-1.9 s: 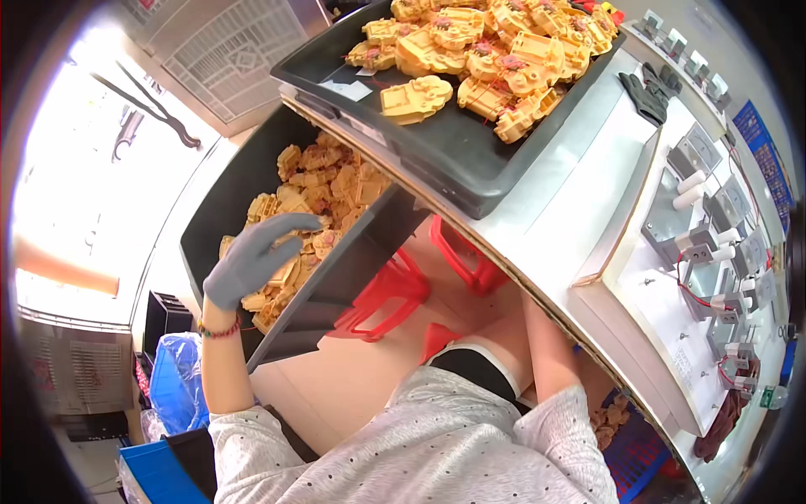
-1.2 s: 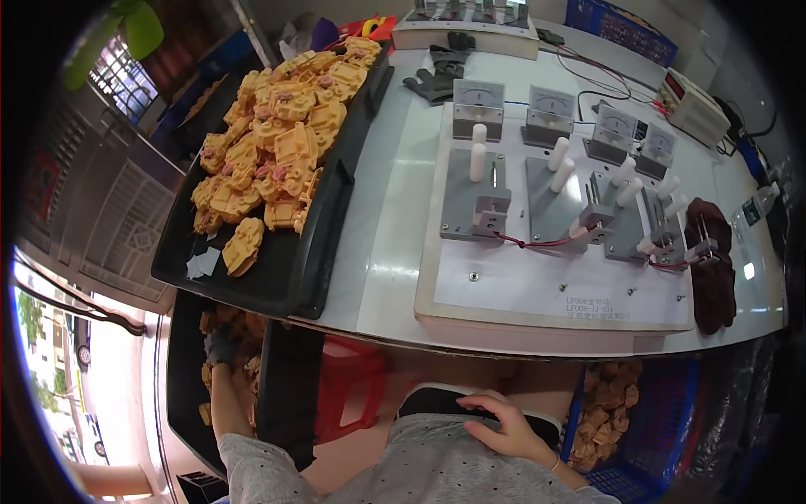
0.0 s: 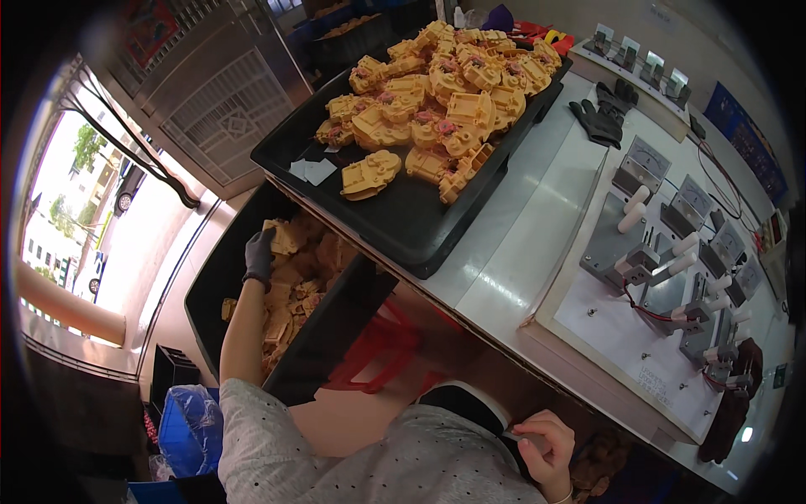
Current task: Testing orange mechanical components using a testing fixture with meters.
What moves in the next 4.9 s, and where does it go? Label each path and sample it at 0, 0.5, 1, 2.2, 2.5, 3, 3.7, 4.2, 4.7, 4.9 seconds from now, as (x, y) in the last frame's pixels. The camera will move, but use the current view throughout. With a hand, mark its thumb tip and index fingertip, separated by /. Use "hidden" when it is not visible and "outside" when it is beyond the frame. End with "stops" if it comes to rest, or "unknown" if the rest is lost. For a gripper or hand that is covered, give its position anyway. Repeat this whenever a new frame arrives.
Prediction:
orange plastic gearbox: (285, 237) (445, 376) (498, 448) (552, 265) (663, 152) (671, 183) (685, 210) (676, 202) (665, 183) (662, 178)
left hand: (284, 232)/(282, 223) (393, 198)/(365, 216) (507, 422)/(521, 403) (541, 306)/(532, 234) (675, 155)/(651, 135) (647, 199)/(679, 187) (710, 182)/(698, 184) (705, 173)/(689, 181) (675, 127)/(679, 155) (664, 131)/(671, 161)
right hand: (522, 437)/(521, 427) (587, 321)/(632, 282) (574, 466)/(584, 457) (599, 404)/(655, 347) (614, 306)/(661, 256) (617, 323)/(656, 266) (621, 324)/(659, 268) (621, 320)/(659, 262) (625, 324)/(662, 256) (624, 324)/(666, 255)

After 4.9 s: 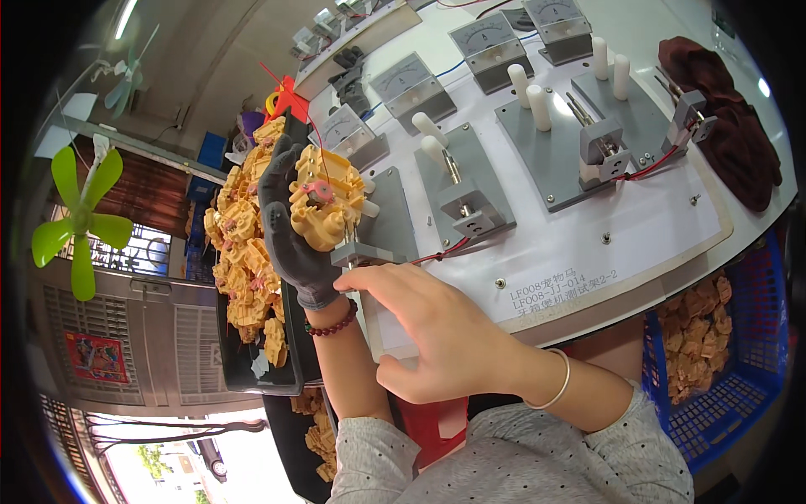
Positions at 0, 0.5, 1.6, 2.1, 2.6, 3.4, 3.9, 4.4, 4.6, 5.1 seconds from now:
orange plastic gearbox: (326, 198) (329, 198) (355, 204) (354, 203) (355, 203) (355, 204) (357, 202) (350, 207) stops
left hand: (272, 198)/(323, 168) (268, 212)/(320, 164) (251, 240)/(346, 205) (261, 238)/(344, 196) (299, 226)/(345, 190) (300, 224)/(346, 190) (302, 223)/(347, 189) (291, 346)/(299, 309) (254, 428)/(242, 420) (358, 420)/(337, 422)
right hand: (389, 349)/(350, 279) (387, 352)/(352, 299) (393, 356)/(350, 301) (384, 366)/(352, 316) (400, 324)/(396, 309) (391, 330)/(400, 317) (400, 326)/(401, 317) (409, 327)/(401, 305) (461, 308)/(474, 234) (522, 237)/(517, 160)

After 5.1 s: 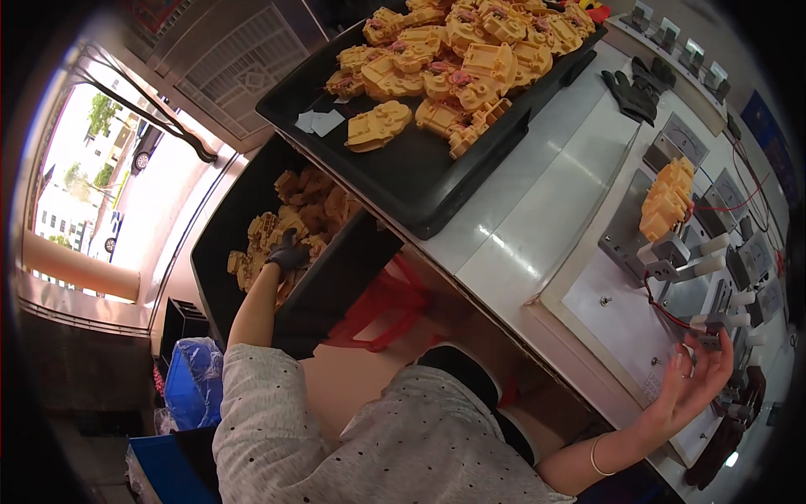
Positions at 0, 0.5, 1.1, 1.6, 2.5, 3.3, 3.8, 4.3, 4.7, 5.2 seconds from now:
orange plastic gearbox: hidden (279, 231) (216, 173) hidden (730, 186) (721, 267) (748, 225) (696, 242) (708, 258) (708, 258)
left hand: (312, 253)/(290, 234) (281, 263)/(270, 229) (216, 182)/(224, 162) unknown
right hand: (680, 353)/(715, 324) (658, 378)/(697, 343) (642, 376)/(692, 327) (643, 364)/(692, 318) (636, 364)/(688, 316) (632, 366)/(689, 316) (633, 365)/(686, 318) (635, 371)/(687, 326) (641, 356)/(680, 314) (639, 344)/(647, 346)

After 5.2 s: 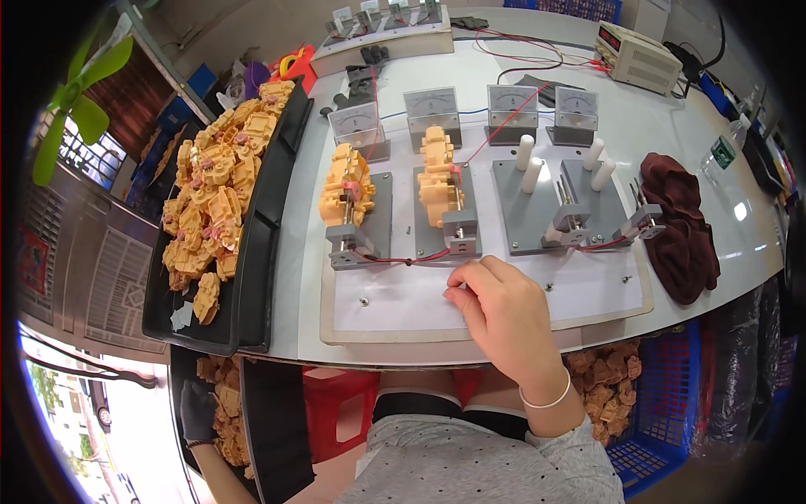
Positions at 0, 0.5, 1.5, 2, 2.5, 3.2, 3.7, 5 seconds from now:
orange plastic gearbox: hidden hidden hidden (313, 333) (507, 102) (524, 101) (536, 171) (533, 172)
left hand: (196, 392)/(208, 390) (244, 422)/(248, 425) (222, 411)/(224, 409) (264, 323)/(288, 244) (507, 90)/(479, 60) (533, 106)/(512, 61) (569, 132)/(531, 114) (244, 431)/(248, 431)
right hand: (451, 293)/(460, 287) (463, 307)/(468, 302) (520, 297)/(537, 281) (564, 260)/(583, 220) (547, 276)/(564, 242) (548, 276)/(563, 243) (553, 280)/(565, 245) (553, 296)/(558, 289)

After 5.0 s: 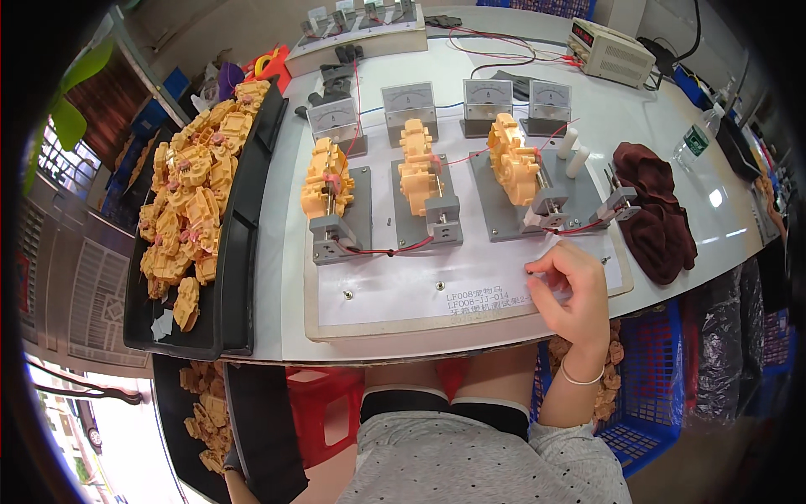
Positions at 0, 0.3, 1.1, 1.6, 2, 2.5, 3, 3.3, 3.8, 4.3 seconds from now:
orange plastic gearbox: hidden hidden (202, 433) (283, 389) (493, 158) (530, 106) (548, 153) (581, 157) stops
left hand: (233, 442)/(238, 442) (234, 439)/(237, 438) (214, 444)/(206, 436) (262, 429)/(216, 337) (524, 132)/(553, 109) (511, 87)/(529, 88) (557, 125)/(555, 118) (629, 170)/(634, 145) (316, 288)/(311, 288) (340, 299)/(334, 296)
right hand: (535, 282)/(539, 275) (533, 272)/(537, 270) (608, 215)/(625, 187) (620, 242)/(627, 212) (602, 246)/(614, 222) (597, 252)/(610, 226) (602, 251)/(615, 223) (595, 256)/(606, 247) (594, 255)/(598, 248) (600, 270)/(603, 261)

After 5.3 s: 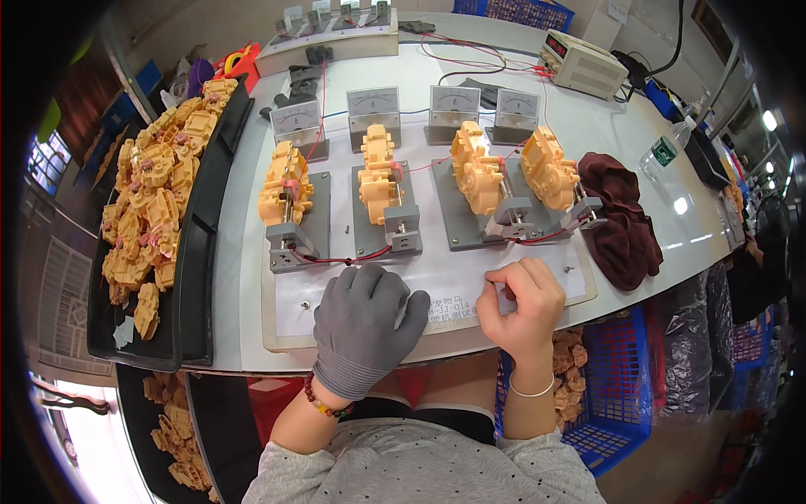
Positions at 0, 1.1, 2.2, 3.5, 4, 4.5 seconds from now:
orange plastic gearbox: (286, 185) (286, 185) (286, 185) (286, 185) (279, 168) (215, 74)
left hand: (409, 295)/(397, 303) (328, 312)/(313, 296) (301, 297)/(298, 294) (400, 321)/(388, 312) (302, 223)/(305, 190) (243, 126)/(238, 126)
right hand: (493, 287)/(498, 285) (572, 275)/(593, 259) (571, 255)/(572, 253) (488, 296)/(493, 285) (295, 314)/(282, 267) (309, 311)/(294, 262)

